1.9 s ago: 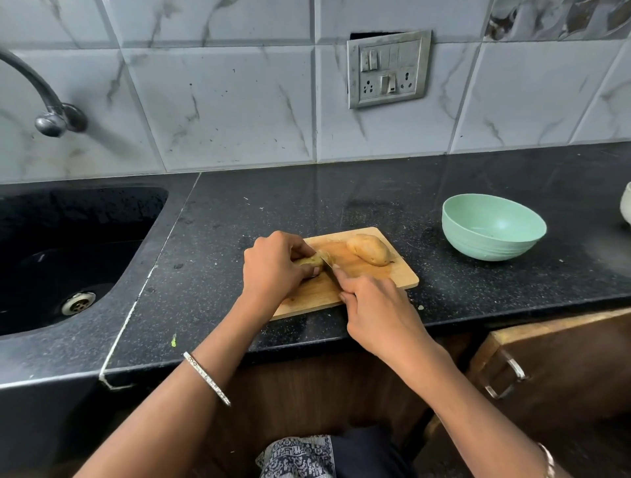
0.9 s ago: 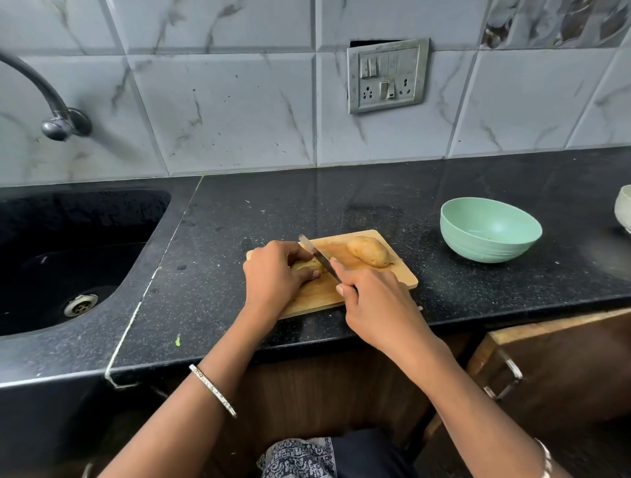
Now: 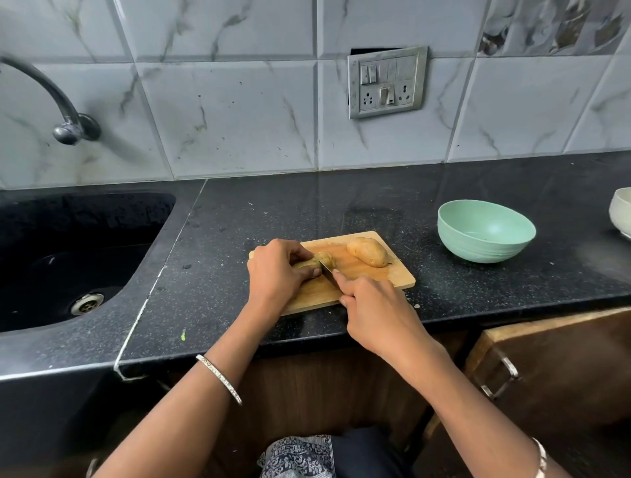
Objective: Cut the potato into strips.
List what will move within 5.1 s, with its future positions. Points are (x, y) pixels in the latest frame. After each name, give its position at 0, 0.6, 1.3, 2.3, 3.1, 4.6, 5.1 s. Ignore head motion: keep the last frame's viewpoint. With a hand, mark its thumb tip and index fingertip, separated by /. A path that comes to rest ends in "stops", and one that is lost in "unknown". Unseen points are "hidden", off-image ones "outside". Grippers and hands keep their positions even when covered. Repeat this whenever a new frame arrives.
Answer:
small black-handled knife: (335, 283) (337, 280) (321, 271) (332, 281) stops
left hand: (321, 268)/(310, 255) (314, 274)/(305, 255) (314, 271)/(307, 261) (307, 247)/(312, 235) (314, 246)/(315, 248) (315, 225)/(312, 243) (312, 216)/(313, 239)
right hand: (343, 293)/(334, 263) (343, 284)/(331, 257) (332, 293)/(322, 256) (338, 290)/(327, 261) (337, 289)/(326, 261) (339, 286)/(331, 257) (336, 283)/(328, 256)

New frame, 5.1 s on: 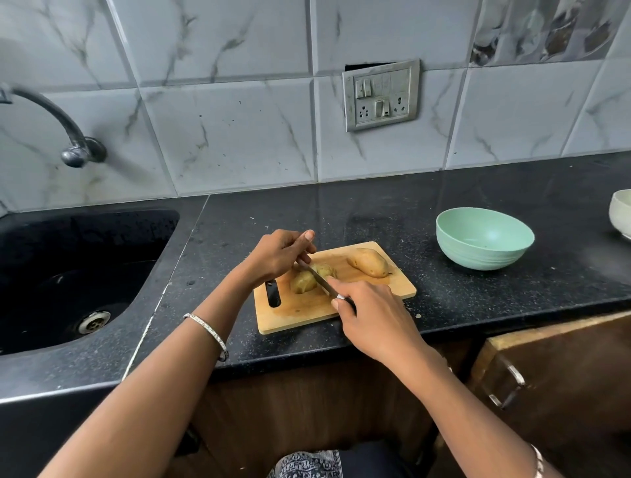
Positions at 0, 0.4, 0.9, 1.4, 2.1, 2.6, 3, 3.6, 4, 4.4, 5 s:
small black-handled knife: (330, 290) (330, 291) (335, 294) (345, 298) (359, 275) (330, 267) (325, 262) (322, 259) (322, 257) (321, 258) (328, 254)
left hand: (311, 229)/(313, 251) (324, 263)/(316, 261) (326, 271)/(316, 265) (325, 269)/(317, 264) (340, 285)/(313, 256) (309, 264)/(303, 271) (307, 258)/(300, 272) (313, 262)/(303, 267) (314, 263)/(307, 265) (308, 259)/(306, 254) (310, 266)/(307, 259)
right hand: (336, 295)/(328, 268) (334, 295)/(326, 269) (336, 301)/(328, 292) (351, 304)/(353, 314) (346, 296)/(360, 284) (322, 289)/(341, 291) (315, 285)/(331, 282) (312, 280)/(330, 282) (310, 283)/(332, 282) (312, 280)/(330, 281) (310, 279)/(334, 275)

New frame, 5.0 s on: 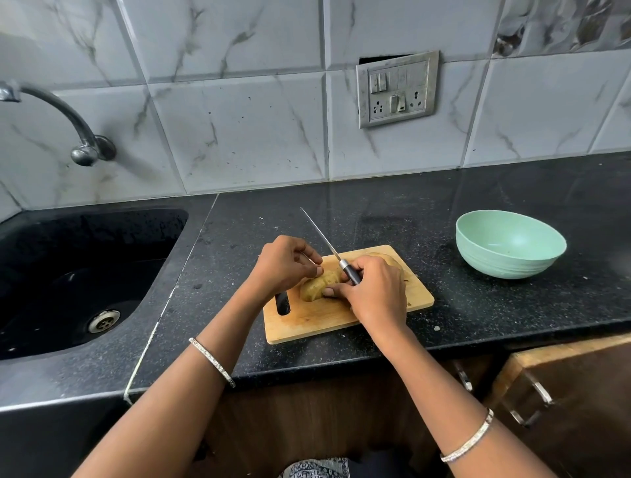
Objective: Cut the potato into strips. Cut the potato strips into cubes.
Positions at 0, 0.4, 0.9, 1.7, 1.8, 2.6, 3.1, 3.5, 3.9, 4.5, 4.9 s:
small black-handled knife: (340, 259) (342, 283) (341, 302) (334, 300) (334, 301) (337, 301) (321, 291) (323, 298) (333, 293) (323, 301) (316, 298)
left hand: (320, 272)/(317, 264) (316, 282)/(305, 279) (319, 293)/(310, 281) (319, 293)/(312, 285) (320, 292)/(313, 285) (320, 297)/(310, 281) (315, 296)/(308, 284) (315, 294)/(307, 286) (319, 297)/(307, 284) (312, 296)/(303, 285) (311, 296)/(304, 289)
right hand: (321, 286)/(346, 282) (336, 287)/(347, 300) (342, 303)/(359, 321) (336, 304)/(344, 306) (338, 307)/(346, 309) (340, 304)/(338, 280) (330, 305)/(322, 270) (335, 316)/(325, 280) (339, 300)/(331, 265) (333, 309)/(323, 273) (327, 314)/(317, 278)

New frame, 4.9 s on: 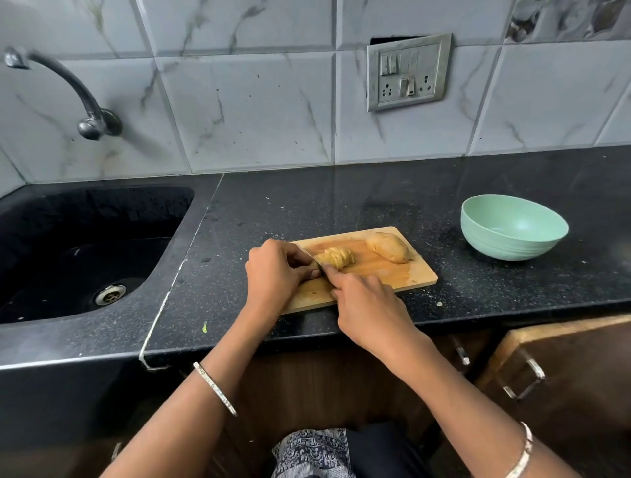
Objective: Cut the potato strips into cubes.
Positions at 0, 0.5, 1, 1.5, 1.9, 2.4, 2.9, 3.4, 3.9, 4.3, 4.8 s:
small black-handled knife: (324, 272) (330, 273) (320, 271) (320, 273) (343, 259) (344, 269) (327, 278) (329, 278) (334, 275) (342, 270) (332, 277)
cut potato: (330, 259) (333, 258) (330, 259) (328, 260) (324, 263) (322, 264) (332, 259) (332, 259) (336, 256) stops
left hand: (318, 271)/(312, 263) (319, 273)/(309, 264) (310, 269)/(308, 266) (309, 269)/(308, 264) (303, 268)/(308, 265) (317, 271)/(304, 255) (310, 270)/(304, 268) (311, 271)/(304, 268) (315, 267)/(307, 263) (316, 269)/(312, 261) (311, 266)/(311, 264)
right hand: (335, 287)/(325, 253) (338, 280)/(328, 247) (333, 285)/(322, 250) (331, 288)/(321, 255) (350, 262)/(341, 235) (349, 274)/(344, 247) (337, 288)/(329, 250) (339, 291)/(333, 251) (348, 297)/(344, 248) (355, 284)/(348, 243) (346, 294)/(337, 251)

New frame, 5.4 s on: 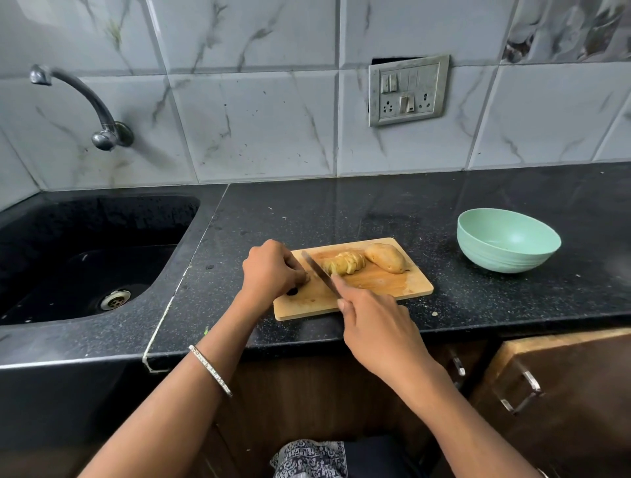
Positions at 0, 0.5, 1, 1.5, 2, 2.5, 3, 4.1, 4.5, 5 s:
small black-handled knife: (331, 285) (352, 274) (353, 271) (348, 275) (348, 277) (341, 277) (343, 276) (336, 280) (333, 280) (330, 277)
left hand: (305, 274)/(300, 275) (312, 270)/(309, 271) (325, 262)/(318, 252) (331, 273)/(321, 264) (332, 273)/(325, 261) (322, 276)/(317, 262) (322, 277)/(316, 269) (323, 274)/(310, 260) stops
right hand: (340, 296)/(335, 262) (360, 282)/(353, 251) (362, 281)/(357, 249) (359, 285)/(351, 257) (357, 288)/(352, 259) (350, 287)/(346, 257) (355, 288)/(350, 258) (345, 292)/(341, 259) (343, 291)/(338, 259) (344, 298)/(336, 263)

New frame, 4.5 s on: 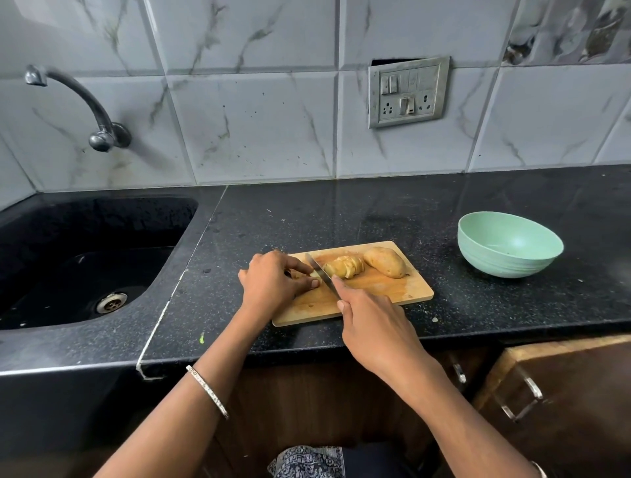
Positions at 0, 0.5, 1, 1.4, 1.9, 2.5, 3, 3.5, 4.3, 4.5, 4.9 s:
right hand: (341, 296)/(337, 264) (343, 304)/(335, 268) (341, 301)/(334, 266) (347, 298)/(341, 263) (354, 295)/(346, 265) (353, 296)/(348, 264) (354, 298)/(349, 267) (345, 307)/(341, 267) (346, 316)/(340, 272) (345, 312)/(337, 270) (341, 306)/(334, 267)

